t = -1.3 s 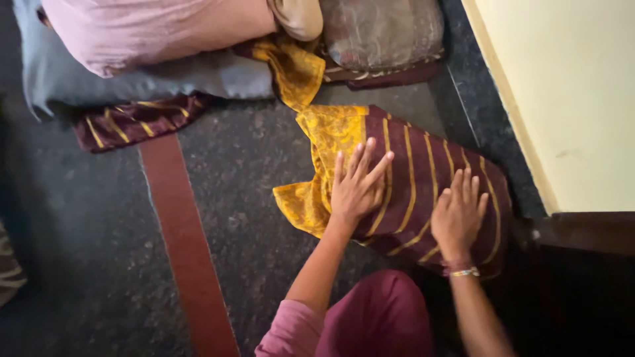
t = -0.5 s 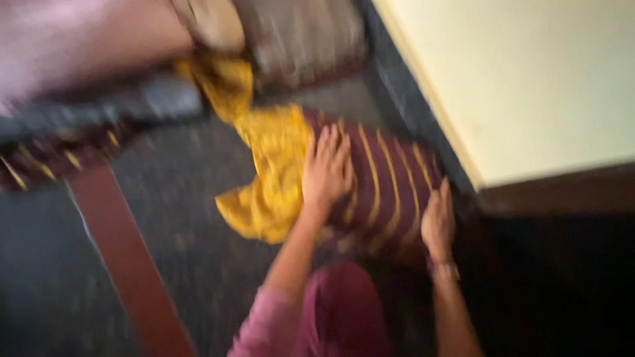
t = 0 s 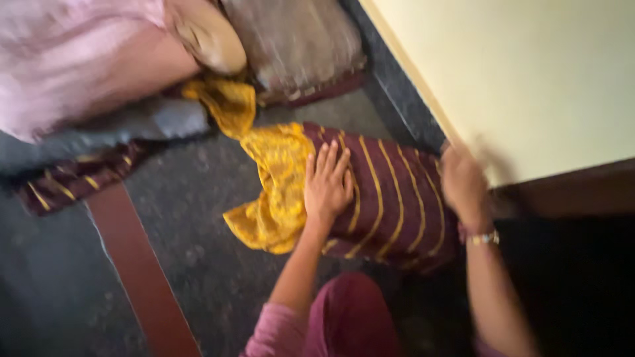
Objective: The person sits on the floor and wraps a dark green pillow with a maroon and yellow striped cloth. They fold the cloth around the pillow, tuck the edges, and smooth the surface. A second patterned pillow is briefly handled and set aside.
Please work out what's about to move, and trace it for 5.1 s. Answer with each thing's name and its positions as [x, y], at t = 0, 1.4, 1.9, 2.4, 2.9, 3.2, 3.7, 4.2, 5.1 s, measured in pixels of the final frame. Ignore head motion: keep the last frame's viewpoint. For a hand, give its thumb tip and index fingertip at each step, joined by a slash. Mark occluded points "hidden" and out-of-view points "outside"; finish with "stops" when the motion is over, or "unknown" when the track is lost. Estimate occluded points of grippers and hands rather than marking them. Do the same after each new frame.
pillow in maroon and yellow striped cover: [357, 196] [345, 195] [340, 201] [352, 209] [348, 202] [348, 198] [341, 189] [351, 210] [347, 202]
left hand: [348, 174]/[346, 152] [313, 174]/[305, 153] [300, 180]/[283, 163] [300, 182]/[284, 166] [305, 179]/[287, 159] [301, 182]/[287, 163] [301, 186]/[285, 167] [302, 187]/[288, 168] [303, 189]/[289, 172]
right hand: [445, 155]/[444, 144] [360, 181]/[369, 154] [326, 170]/[330, 140] [302, 146]/[301, 125] [297, 138]/[294, 135] [321, 152]/[323, 127] [390, 179]/[405, 154] [392, 192]/[412, 166] [317, 166]/[317, 144]

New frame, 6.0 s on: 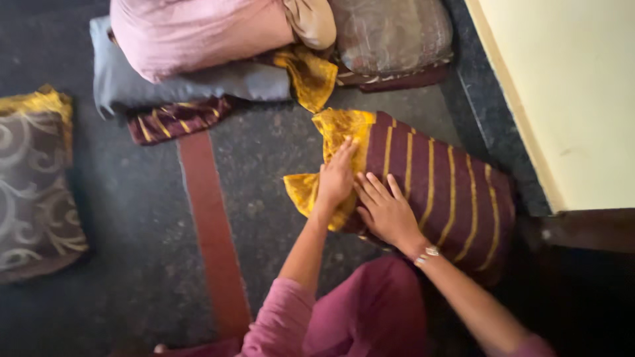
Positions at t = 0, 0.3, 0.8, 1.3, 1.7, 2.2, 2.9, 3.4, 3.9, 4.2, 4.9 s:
left hand: [351, 169]/[355, 147] [347, 165]/[350, 145] [391, 184]/[401, 161] [401, 185]/[407, 162] [404, 188]/[413, 164] [403, 188]/[416, 165] [446, 158]/[455, 123] [433, 184]/[439, 158] [441, 192]/[444, 160] [443, 188]/[441, 156] [434, 181]/[437, 153]
right hand: [366, 210]/[365, 183] [376, 223]/[378, 195] [420, 209]/[439, 185] [432, 187]/[449, 164] [426, 179]/[444, 156] [437, 189]/[458, 168] [453, 206]/[477, 184] [534, 223]/[571, 204] [475, 217]/[501, 201] [483, 213]/[503, 196] [470, 199]/[495, 183]

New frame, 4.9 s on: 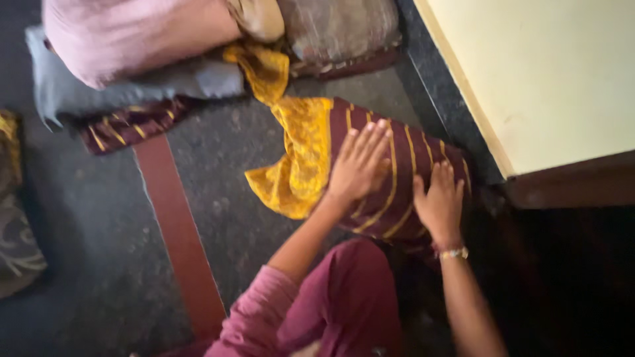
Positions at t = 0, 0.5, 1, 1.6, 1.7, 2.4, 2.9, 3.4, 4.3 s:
pillow in maroon and yellow striped cover: [367, 171] [360, 174] [365, 172] [361, 169] [360, 170] [384, 143] [389, 139] [391, 140] [378, 142]
left hand: [383, 161]/[382, 132] [372, 162]/[373, 136] [345, 151]/[342, 121] [348, 159]/[345, 132] [346, 160]/[345, 132] [343, 165]/[352, 135] [353, 182]/[349, 151] [376, 109]/[379, 80] [247, 159]/[248, 150]
right hand: [420, 175]/[443, 158] [428, 168]/[462, 146] [381, 165]/[401, 144] [363, 215]/[373, 186] [355, 216]/[366, 186] [358, 176]/[382, 153] [358, 161]/[383, 139] [394, 144]/[413, 122] [363, 134]/[386, 116]

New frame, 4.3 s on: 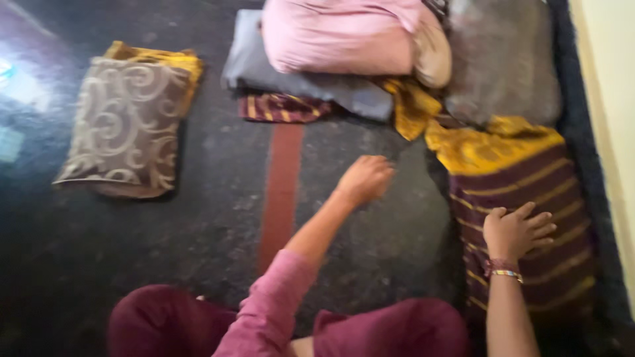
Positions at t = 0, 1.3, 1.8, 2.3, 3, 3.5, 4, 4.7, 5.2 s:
pillow in maroon and yellow striped cover: [516, 223] [425, 193] stops
brown swirl-patterned pillow: [127, 125] [127, 125] [158, 127] [162, 125] [178, 131] [182, 127] [196, 138] [190, 145] [195, 137]
maroon and yellow striped cloth cover: [169, 61] [169, 61] [169, 61] [183, 65] [136, 68] [103, 69] [24, 109] stops
left hand: [386, 183]/[390, 176] [198, 140]/[192, 114] [98, 143]/[75, 147] [93, 140]/[93, 156] [116, 144]/[116, 163] [95, 119]/[101, 137] [136, 145]/[136, 162] [155, 100]/[137, 74] [151, 85]/[149, 79]
right hand: [500, 208]/[532, 202] [266, 155]/[271, 130] [215, 152]/[225, 140] [164, 142]/[193, 146] [176, 139]/[186, 129] [179, 116]/[190, 104] [202, 145]/[220, 127] [180, 150]/[187, 126] [192, 125]/[197, 102]

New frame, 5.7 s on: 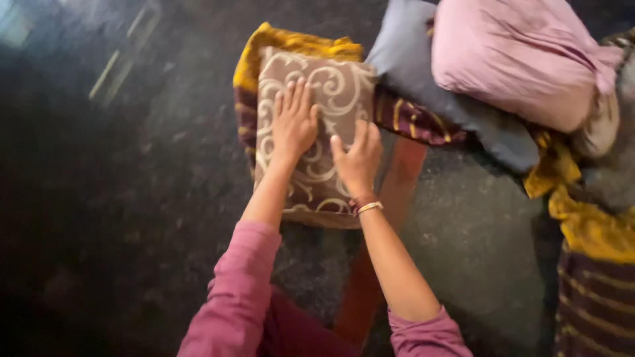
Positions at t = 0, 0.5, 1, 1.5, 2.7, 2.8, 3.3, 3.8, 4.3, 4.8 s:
brown swirl-patterned pillow: [314, 137] [326, 161] [362, 149] [409, 173] [437, 192] [436, 191] [439, 185] stops
maroon and yellow striped cloth cover: [247, 94] [247, 94] [247, 94] [247, 94] [247, 94] [247, 94] [247, 94] [247, 94] [353, 129] [365, 140]
left hand: [317, 111]/[308, 88] [315, 137]/[290, 118] [295, 128]/[283, 118] [292, 167]/[283, 134] [334, 133]/[331, 107] [339, 130]/[337, 104] [361, 111]/[362, 85] [348, 96]/[341, 65] [338, 96]/[340, 85] [336, 58]/[329, 57]
right hand: [338, 143]/[365, 125] [349, 164]/[349, 163] [390, 149]/[397, 128] [446, 180]/[443, 161] [473, 203]/[466, 193] [471, 198]/[477, 186] [429, 171]/[441, 147] stops

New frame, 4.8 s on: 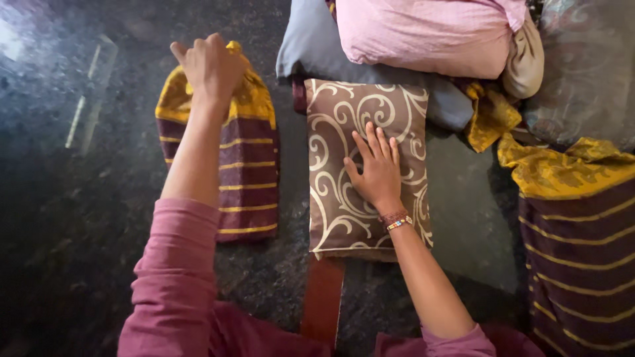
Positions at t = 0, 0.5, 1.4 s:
maroon and yellow striped cloth cover: [226, 147] [232, 159] [243, 171]
left hand: [227, 57]/[221, 58] [234, 81]/[235, 70] [284, 216]/[303, 194]
right hand: [347, 161]/[356, 132] [346, 160]/[355, 133] [312, 196]/[312, 172]

